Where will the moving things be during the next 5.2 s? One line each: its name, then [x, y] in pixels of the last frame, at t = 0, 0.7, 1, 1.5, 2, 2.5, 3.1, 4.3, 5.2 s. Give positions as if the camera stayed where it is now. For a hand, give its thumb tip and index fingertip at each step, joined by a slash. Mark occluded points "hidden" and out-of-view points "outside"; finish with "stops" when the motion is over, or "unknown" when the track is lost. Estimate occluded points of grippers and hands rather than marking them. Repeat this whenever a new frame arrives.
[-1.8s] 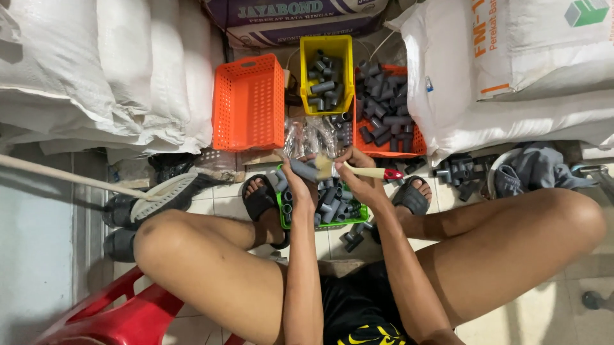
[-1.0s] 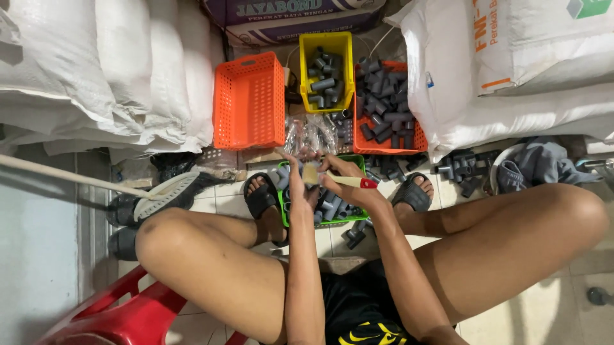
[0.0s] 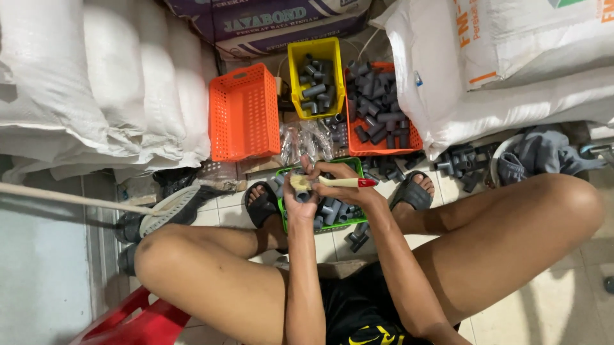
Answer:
paintbrush with cream handle and red tip: [334, 182] [332, 176] [332, 179] [342, 172] [337, 171] [344, 171] [335, 184] [336, 182] [346, 174]
light gray PVC tee fitting: [302, 191] [297, 187] [296, 181] [299, 171] [306, 170] [300, 177] [300, 177] [308, 184] [312, 175]
left hand: [289, 167]/[302, 160] [286, 174]/[297, 169] [282, 160]/[290, 163] [302, 157]/[300, 151] [313, 165]/[299, 150] [303, 161]/[304, 174] [274, 161]/[296, 162] [289, 165]/[311, 162] [305, 157]/[311, 163]
right hand: [313, 187]/[313, 181] [314, 183]/[310, 177] [311, 181]/[307, 173] [325, 168]/[324, 163] [321, 167]/[321, 166] [325, 173]/[320, 165] [312, 183]/[315, 174] [316, 173]/[317, 166] [324, 171]/[324, 164]

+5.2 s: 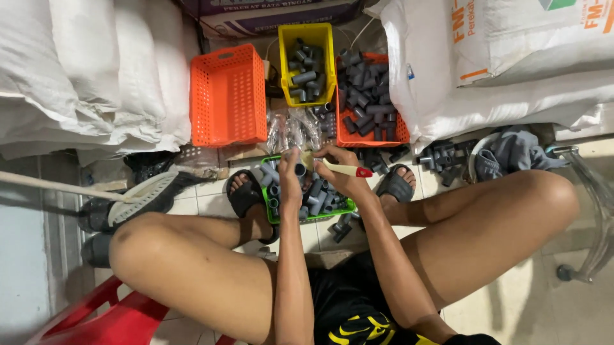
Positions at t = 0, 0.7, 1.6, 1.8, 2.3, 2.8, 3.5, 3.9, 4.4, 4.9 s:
paintbrush with cream handle and red tip: [337, 168] [347, 166] [352, 157] [349, 160] [348, 162] [357, 159] [356, 153] [359, 155] [347, 157] [356, 150]
light gray PVC tee fitting: [300, 168] [314, 178] [308, 173] [311, 166] [294, 165] [296, 163] [311, 172] [310, 174] [312, 175] [294, 159]
left hand: [295, 149]/[299, 155] [332, 176]/[323, 186] [303, 149]/[309, 180] [303, 153]/[313, 165] [302, 158]/[302, 153] [310, 170]/[300, 132] [325, 184]/[312, 130] [324, 187]/[311, 130] [323, 189]/[316, 133] [307, 161]/[289, 159]
right hand: [314, 164]/[314, 157] [345, 165]/[344, 170] [328, 153]/[328, 149] [330, 152]/[329, 150] [325, 152]/[322, 147] [334, 152]/[333, 149] [333, 156]/[330, 154] [343, 164]/[339, 163] [331, 162]/[328, 164] [334, 145]/[332, 145]

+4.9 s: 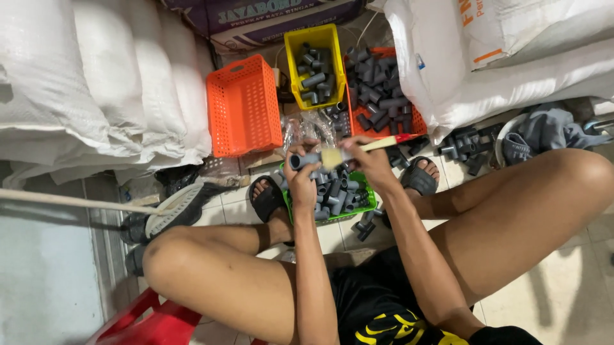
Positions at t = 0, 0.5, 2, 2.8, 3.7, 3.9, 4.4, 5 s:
paintbrush with cream handle and red tip: [367, 147] [344, 162] [354, 163] [362, 159] [360, 169] [347, 175] [346, 178] [367, 158]
light gray PVC tee fitting: [305, 161] [303, 168] [318, 168] [313, 158] [306, 164] [310, 172] [307, 168] [302, 156]
left hand: [318, 161]/[301, 161] [283, 157]/[292, 153] [334, 155]/[337, 162] [305, 150]/[305, 147] [290, 147]/[305, 157] [294, 146]/[311, 151] [288, 157]/[310, 155] [291, 148]/[304, 157]
right hand: [345, 144]/[343, 143] [321, 156]/[319, 149] [334, 149]/[331, 146] [337, 149]/[334, 141] [336, 170]/[333, 164] [320, 171]/[321, 160] [318, 169]/[318, 166] [344, 146]/[341, 144]

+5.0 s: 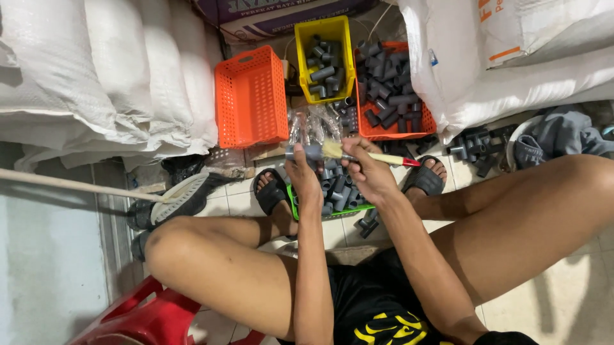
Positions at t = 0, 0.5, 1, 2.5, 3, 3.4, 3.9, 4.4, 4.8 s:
paintbrush with cream handle and red tip: [371, 156] [371, 170] [367, 178] hidden [346, 190] [345, 195] [345, 193] [343, 186] [345, 195]
light gray PVC tee fitting: [305, 152] [309, 171] [317, 166] [305, 160] [306, 160] [312, 154] stops
left hand: [294, 144]/[308, 153] [291, 149]/[305, 160] [312, 153]/[323, 167] [315, 150]/[307, 161] [315, 151]/[310, 158] stops
right hand: [348, 144]/[344, 141] [347, 182]/[342, 178] [338, 189]/[331, 182] [350, 172]/[346, 170] [360, 172]/[360, 159] [353, 183]/[353, 176] [358, 196]/[363, 189] [352, 179]/[353, 172] [337, 158]/[345, 155]

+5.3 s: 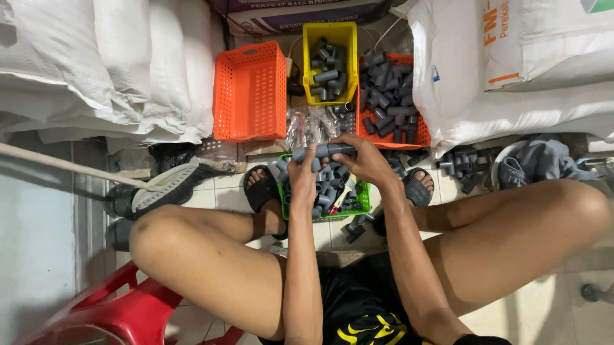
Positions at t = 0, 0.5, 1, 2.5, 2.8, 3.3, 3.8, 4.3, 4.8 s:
light gray PVC tee fitting: [310, 153] [304, 158] [296, 164] [297, 168] [295, 167] [303, 163] [308, 162] [308, 161] [302, 160]
dark gray PVC tee fitting: [341, 149] [334, 154] [331, 157] [333, 163] [334, 160] [336, 161] [343, 153] [340, 149] [336, 154]
left hand: [315, 145]/[314, 149] [321, 149]/[312, 156] [315, 154]/[305, 161] [317, 160]/[306, 164] [315, 158]/[304, 163] [318, 153]/[308, 156] [303, 150]/[306, 153] [297, 147]/[303, 151] [313, 151]/[305, 155]
right hand: [334, 159]/[330, 144] [329, 162]/[324, 149] [325, 165]/[320, 158] [322, 163]/[325, 165] [321, 163]/[325, 163] [325, 169]/[325, 158] [330, 163]/[330, 137] [329, 159]/[345, 137] [326, 164]/[327, 146]

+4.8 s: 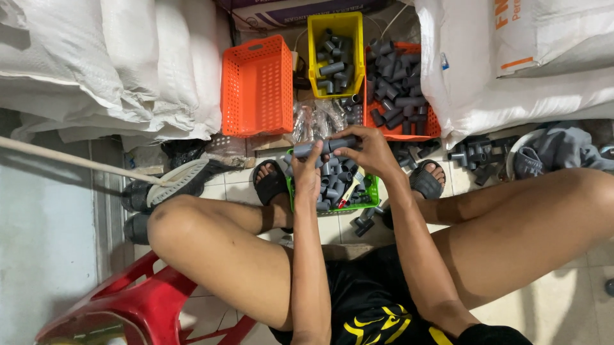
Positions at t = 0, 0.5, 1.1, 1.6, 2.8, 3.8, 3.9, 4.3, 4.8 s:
light gray PVC tee fitting: [309, 150] [311, 149] [312, 149] [314, 157] [311, 149] [328, 153] [325, 156] [323, 157] [316, 152]
dark gray PVC tee fitting: [342, 144] [344, 145] [343, 145] [349, 147] [342, 142] [342, 162] [340, 166] [341, 163] [336, 151]
left hand: [320, 141]/[312, 145] [325, 141]/[314, 146] [327, 144]/[320, 148] [333, 150]/[324, 153] [294, 142]/[315, 140] [337, 145]/[331, 150] [335, 151]/[330, 161] [335, 147]/[331, 159] [324, 144]/[326, 151]
right hand: [333, 153]/[334, 136] [334, 154]/[334, 139] [333, 155]/[331, 139] [336, 141]/[342, 155] [327, 146]/[328, 129] [332, 172]/[342, 163] [331, 176]/[343, 169] [337, 167]/[342, 153] [328, 155]/[333, 150]

